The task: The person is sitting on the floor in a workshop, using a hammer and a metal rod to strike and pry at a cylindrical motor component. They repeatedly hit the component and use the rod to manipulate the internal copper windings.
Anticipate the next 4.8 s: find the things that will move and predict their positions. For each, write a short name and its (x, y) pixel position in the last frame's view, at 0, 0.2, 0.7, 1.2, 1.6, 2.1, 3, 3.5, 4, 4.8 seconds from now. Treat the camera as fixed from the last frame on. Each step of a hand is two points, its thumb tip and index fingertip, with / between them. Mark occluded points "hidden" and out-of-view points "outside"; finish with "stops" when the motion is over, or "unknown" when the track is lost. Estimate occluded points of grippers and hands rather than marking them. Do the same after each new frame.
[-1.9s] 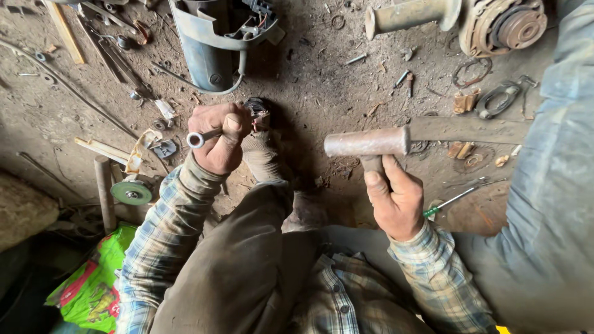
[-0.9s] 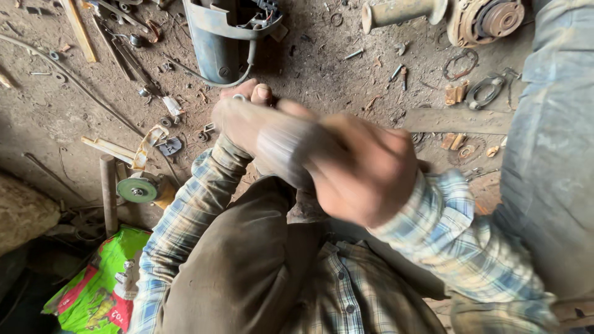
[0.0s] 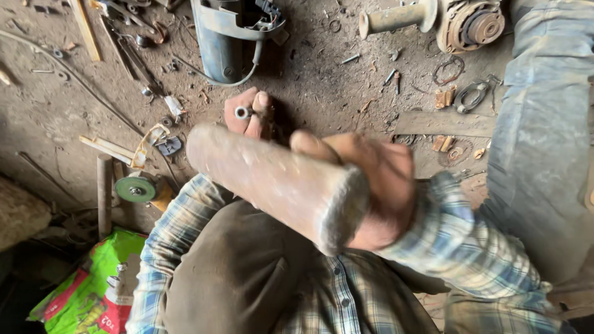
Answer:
metal hammer with cylindrical head: (302, 181) (284, 153) (372, 161) (377, 147) (386, 137) (379, 139) (403, 160) (458, 194) (398, 140) (381, 128)
long metal rod with socket end: (247, 113) (246, 123) (243, 150) (212, 105) (231, 102) (250, 108) (292, 124) (282, 111) (244, 100) (231, 95)
left hand: (268, 109)/(267, 101) (264, 103)/(265, 99) (260, 129)/(258, 127) (208, 99)/(224, 113) (243, 88)/(245, 113) (268, 89)/(267, 113) (305, 112)/(292, 119) (289, 103)/(287, 104) (261, 76)/(261, 100) (246, 72)/(255, 98)
right hand: (285, 145)/(281, 128) (297, 143)/(283, 127) (366, 170)/(367, 146) (377, 157)/(383, 133) (382, 148)/(388, 125) (377, 150)/(386, 126) (399, 166)/(402, 148) (415, 187)/(422, 157) (392, 152)/(392, 138) (378, 134)/(382, 113)

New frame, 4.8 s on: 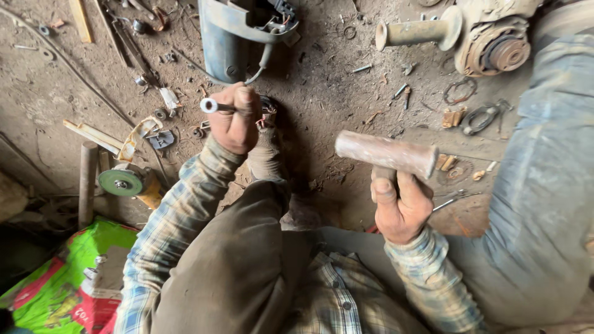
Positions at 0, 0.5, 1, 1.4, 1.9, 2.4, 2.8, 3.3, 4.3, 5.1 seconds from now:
metal hammer with cylindrical head: (384, 172) (190, 159) (216, 257) (275, 274) (303, 198) (372, 214) (361, 128) (329, 134) stops
long metal rod with socket end: (227, 109) (230, 114) (232, 118) (254, 128) (266, 128) (276, 129) (136, 124) (226, 171) (584, 238) outside
cylindrical motor stator with copper windings: (266, 111) (266, 111) (266, 111) (266, 111) (266, 111) (266, 111) (266, 111) (250, 111) (223, 111) (380, 252)
left hand: (247, 87)/(253, 112) (252, 98)/(252, 104) (259, 110)/(257, 122) (278, 116)/(265, 125) (286, 113)/(278, 112) (286, 112)/(278, 120) (130, 103)/(155, 120) (211, 159)/(243, 168) (226, 145)/(226, 96) (374, 313)/(402, 261)
right hand: (380, 176)/(386, 152) (265, 162)/(191, 132) (200, 223)/(149, 197) (266, 251)/(259, 234) (320, 207)/(320, 195) (357, 208)/(361, 188) (353, 146)/(372, 118) (313, 181)/(327, 147) (549, 233)/(530, 217) outside

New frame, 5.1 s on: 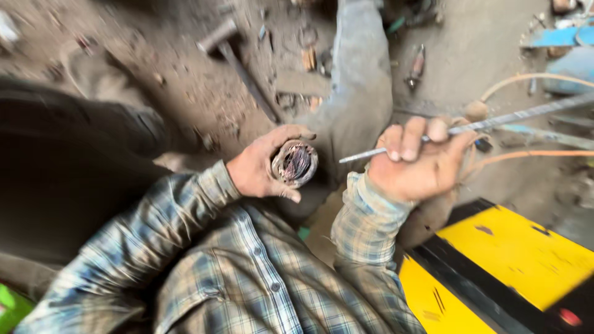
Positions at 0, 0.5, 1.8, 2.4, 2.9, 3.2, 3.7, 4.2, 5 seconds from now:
long metal rod with socket end: (464, 128) (440, 159) (364, 166) (392, 151) (385, 129) (372, 114) (338, 106) (249, 116) (448, 181)
cylindrical motor stator with copper windings: (294, 162) (305, 175) (299, 181) (303, 168) (301, 171) (303, 175) (305, 180) (303, 182) (308, 178)
left hand: (297, 201)/(307, 135) (311, 194)/(306, 156) (290, 203)/(308, 166) (301, 193)/(306, 160) (305, 187)/(308, 151) (307, 188)/(307, 157) (302, 198)/(313, 162) (299, 200)/(309, 166) (310, 192)/(314, 157)
right hand: (470, 143)/(460, 124) (430, 177)/(420, 157) (342, 172)/(313, 176) (388, 160)/(363, 159) (383, 140)/(357, 132) (374, 122)/(349, 117) (342, 111)/(320, 117) (259, 128)/(246, 134) (467, 191)/(451, 158)

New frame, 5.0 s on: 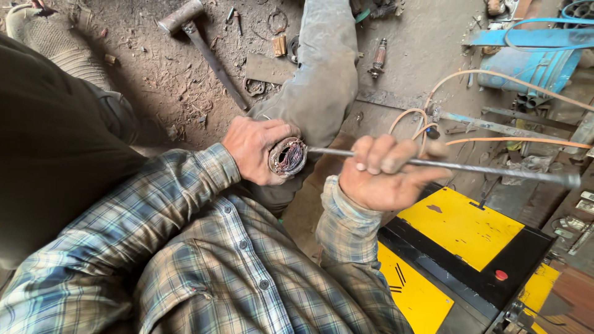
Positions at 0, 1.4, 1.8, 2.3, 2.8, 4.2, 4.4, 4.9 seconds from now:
metal hammer with cylindrical head: (204, 52) (204, 52) (204, 52) (204, 52) (204, 52) (203, 50) (228, 33) (330, 67)
long metal rod with socket end: (432, 164) (291, 21) (261, 53) (260, 22) (325, 24) outside outside (189, 8)
cylindrical motor stator with copper windings: (288, 157) (154, 49) (115, 36) (127, 34) (140, 32) stops
left hand: (288, 172)/(295, 135) (186, 65)/(132, 35) (135, 53)/(79, 19) (132, 10)/outside unknown
right hand: (447, 174)/(438, 142) (272, 24)/(276, 26) (246, 41)/(249, 35) (250, 17)/(248, 13) (315, 19)/(308, 20) (219, 73)/(220, 55) (231, 55)/(232, 48) (302, 54)/(318, 38)

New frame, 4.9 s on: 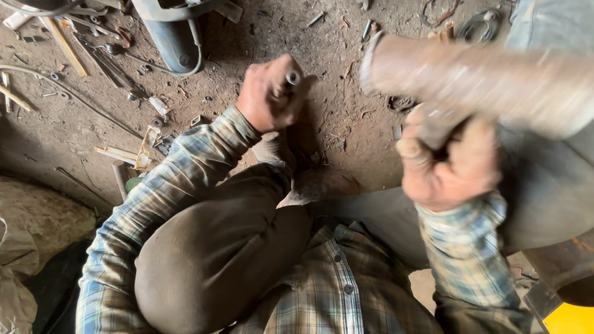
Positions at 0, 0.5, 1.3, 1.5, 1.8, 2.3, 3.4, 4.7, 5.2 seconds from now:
metal hammer with cylindrical head: (459, 107) (379, 106) (440, 136) (329, 103) (346, 104) (384, 80) (321, 152) (360, 105) (370, 110)
long metal rod with socket end: (290, 81) (279, 77) (279, 74) (267, 76) (249, 79) (213, 84) hidden (237, 86) (268, 92)
left hand: (312, 78)/(296, 83) (294, 85)/(280, 83) (293, 79)/(292, 66) (291, 85)/(295, 71) (287, 79)/(281, 75) (240, 67)/(218, 88) (288, 111)/(269, 100) (265, 74)/(245, 91) (289, 82)/(271, 93)
right hand: (401, 128)/(426, 96) (368, 139)/(402, 90) (386, 148)/(394, 113) (345, 120)/(332, 93) (348, 128)/(352, 95) (375, 119)/(403, 74) (331, 146)/(318, 117) (355, 134)/(372, 92) (360, 133)/(377, 91)

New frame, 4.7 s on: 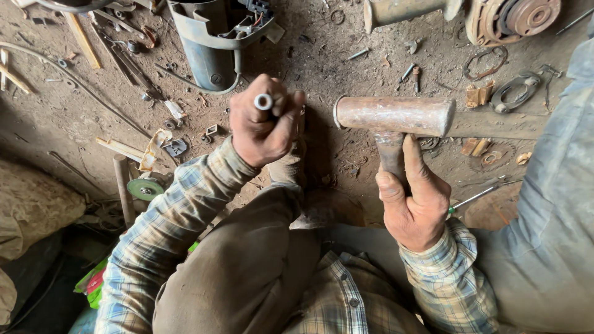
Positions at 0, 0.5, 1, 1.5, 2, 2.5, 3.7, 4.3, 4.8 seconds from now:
metal hammer with cylindrical head: (390, 139) (405, 154) (419, 203) (351, 125) (407, 125) (399, 118) (313, 175) (365, 110) (365, 116)
long metal rod with socket end: (265, 105) (295, 112) (300, 97) (279, 99) (252, 101) (272, 116) hidden (263, 139) (323, 290)
left hand: (298, 95)/(274, 112) (319, 103)/(299, 113) (321, 102)/(302, 99) (304, 107)/(295, 102) (289, 86)/(263, 107) (302, 100)/(275, 116) (310, 126)/(294, 131) (287, 127)/(269, 137) (353, 304)/(319, 272)
right hand: (382, 173)/(409, 135) (394, 183)/(421, 146) (368, 191)/(380, 152) (361, 163)/(374, 125) (398, 161)/(424, 118) (390, 155)/(415, 113) (345, 195)/(309, 173) (364, 144)/(383, 105) (354, 157)/(338, 142)

